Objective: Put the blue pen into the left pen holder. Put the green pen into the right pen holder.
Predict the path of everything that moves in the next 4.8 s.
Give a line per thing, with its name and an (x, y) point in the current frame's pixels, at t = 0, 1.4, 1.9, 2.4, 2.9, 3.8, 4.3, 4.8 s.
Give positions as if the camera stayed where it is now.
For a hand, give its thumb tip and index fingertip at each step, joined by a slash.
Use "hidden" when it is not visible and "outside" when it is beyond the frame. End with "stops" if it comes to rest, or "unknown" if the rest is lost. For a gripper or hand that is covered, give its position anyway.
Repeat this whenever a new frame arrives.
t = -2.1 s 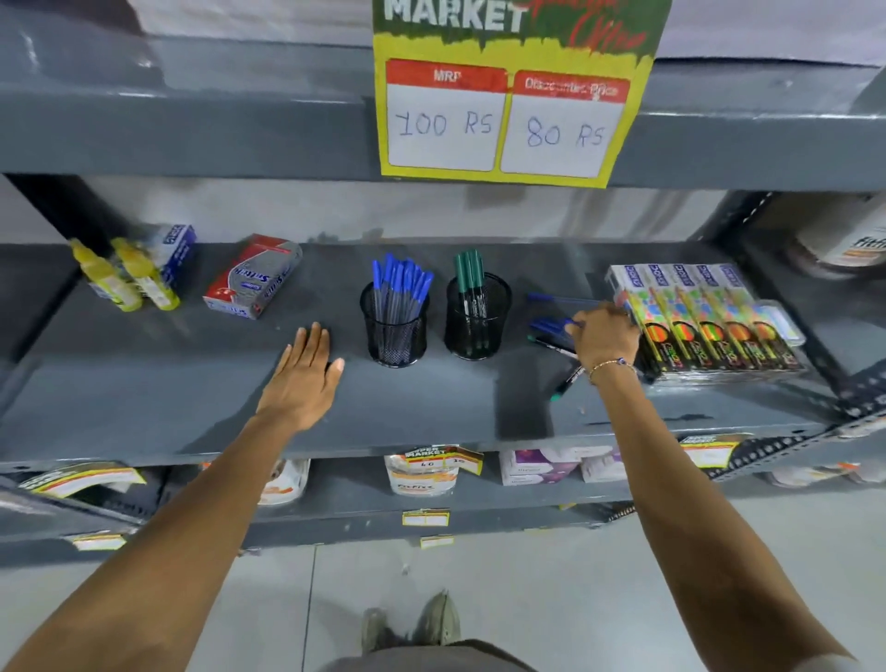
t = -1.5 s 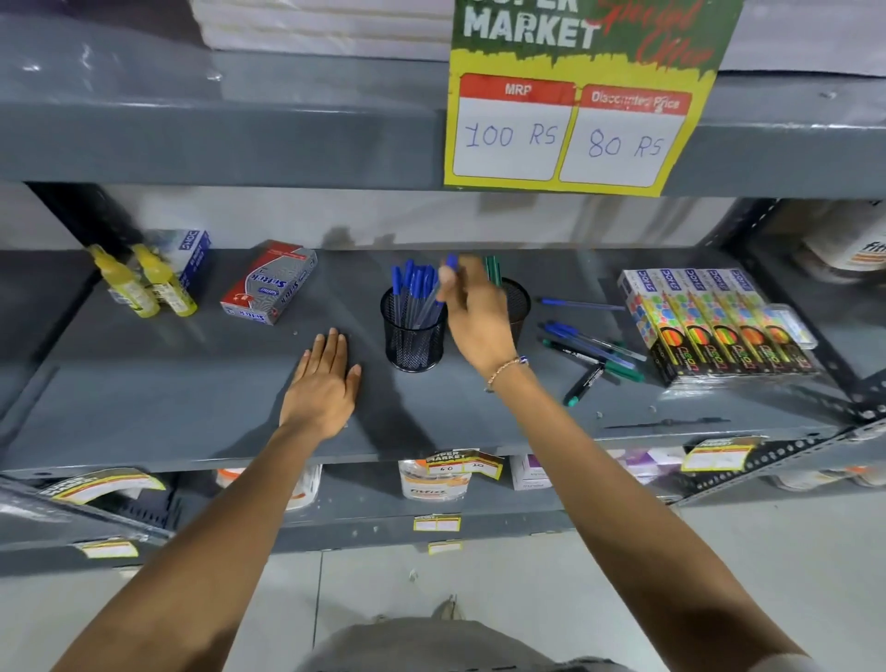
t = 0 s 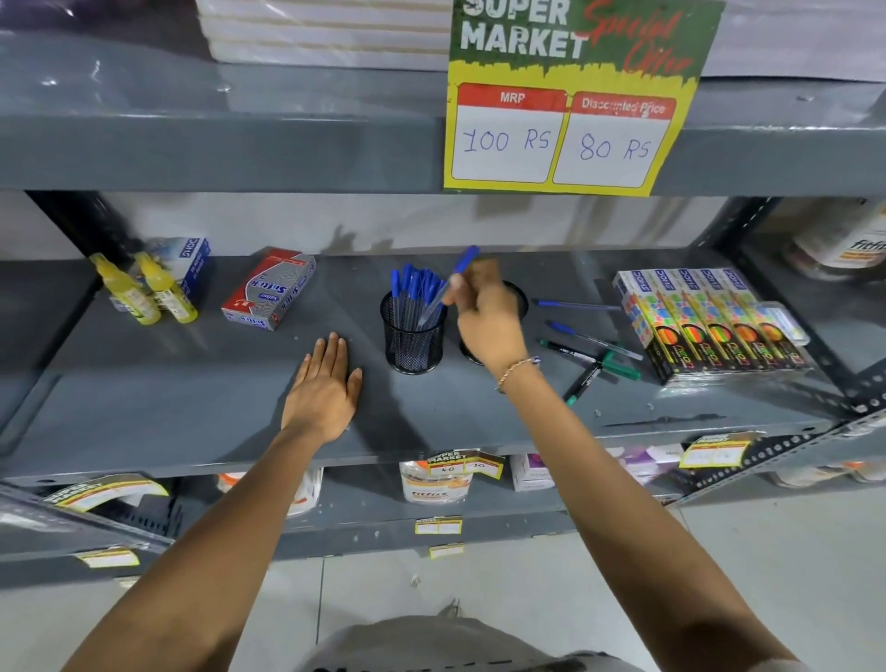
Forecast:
blue pen: (594, 339) (538, 246) (427, 316) hidden hidden hidden hidden hidden
blue pen: (577, 305) (577, 305) (577, 305) (577, 305) (555, 312) (433, 308) hidden hidden
right hand: (461, 281)/(457, 286) (552, 222)/(550, 221) (443, 294)/(443, 285) (570, 300)/(566, 294) (559, 313)/(568, 309) (444, 296)/(448, 292) (602, 336)/(600, 339) (601, 346)/(610, 345)

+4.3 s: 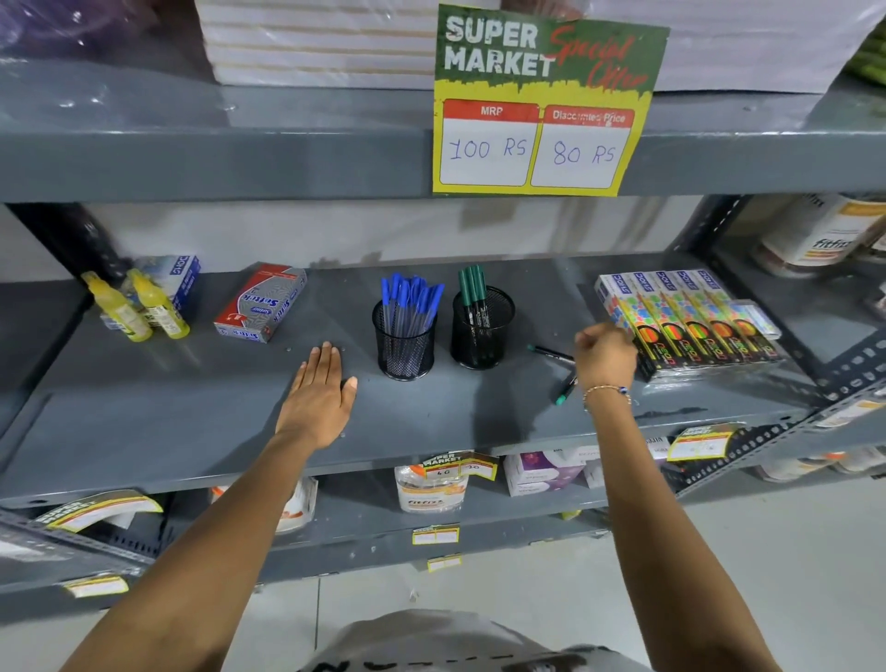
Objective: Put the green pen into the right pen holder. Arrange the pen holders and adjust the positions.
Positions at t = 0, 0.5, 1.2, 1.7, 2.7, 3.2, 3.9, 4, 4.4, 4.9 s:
green pen: (565, 359) (574, 343) (499, 301) (495, 305) (495, 305) hidden hidden hidden hidden hidden
green pen: (569, 387) (569, 387) (569, 387) (569, 387) (538, 254) (487, 307) hidden hidden hidden hidden
left hand: (349, 379)/(329, 349) (349, 379)/(329, 349) (349, 379)/(329, 349) (350, 379)/(328, 348) (350, 379)/(330, 349) (350, 379)/(330, 348) (368, 284)/(366, 265) (376, 289)/(385, 281) (391, 301)/(384, 263) (396, 308)/(381, 266)
right hand: (586, 336)/(584, 339) (586, 345)/(595, 344) (487, 266)/(510, 275) (563, 293)/(568, 312) (555, 233)/(559, 245) (489, 297)/(497, 313) (437, 293)/(446, 324) (433, 294)/(434, 319) (422, 296)/(424, 272) (406, 294)/(415, 281)

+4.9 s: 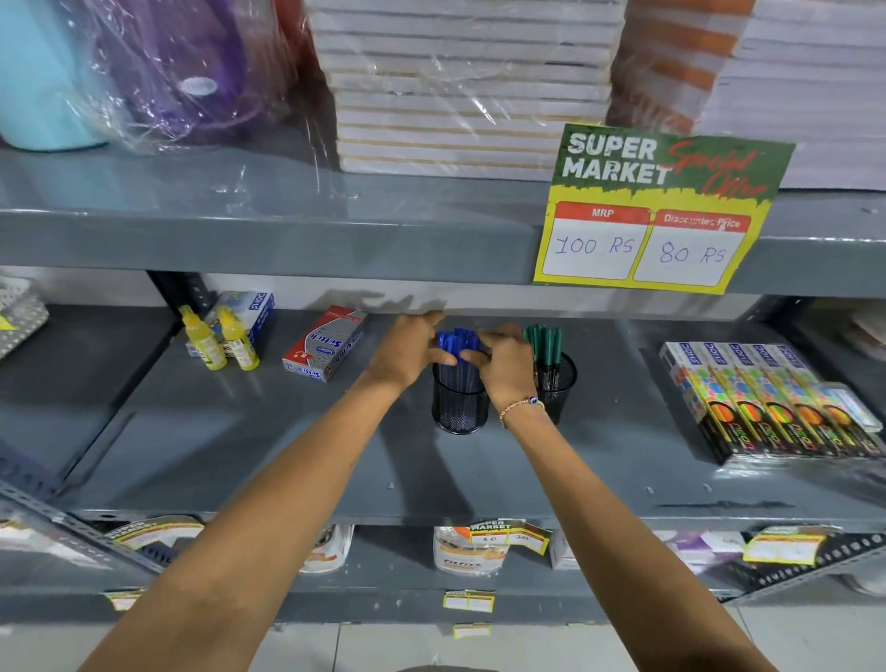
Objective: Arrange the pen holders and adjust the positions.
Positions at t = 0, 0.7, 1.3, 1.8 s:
black mesh holder with blue pens: (461, 395) (464, 389) (464, 435) (468, 459)
black mesh holder with green pens: (550, 388) (541, 388) (566, 454) (574, 487)
left hand: (457, 363)/(445, 320) (479, 423)/(452, 377) (478, 474)/(452, 418) (478, 505)/(442, 438)
right hand: (468, 349)/(477, 337) (512, 414)/(552, 370) (532, 476)/(569, 424) (541, 500)/(592, 440)

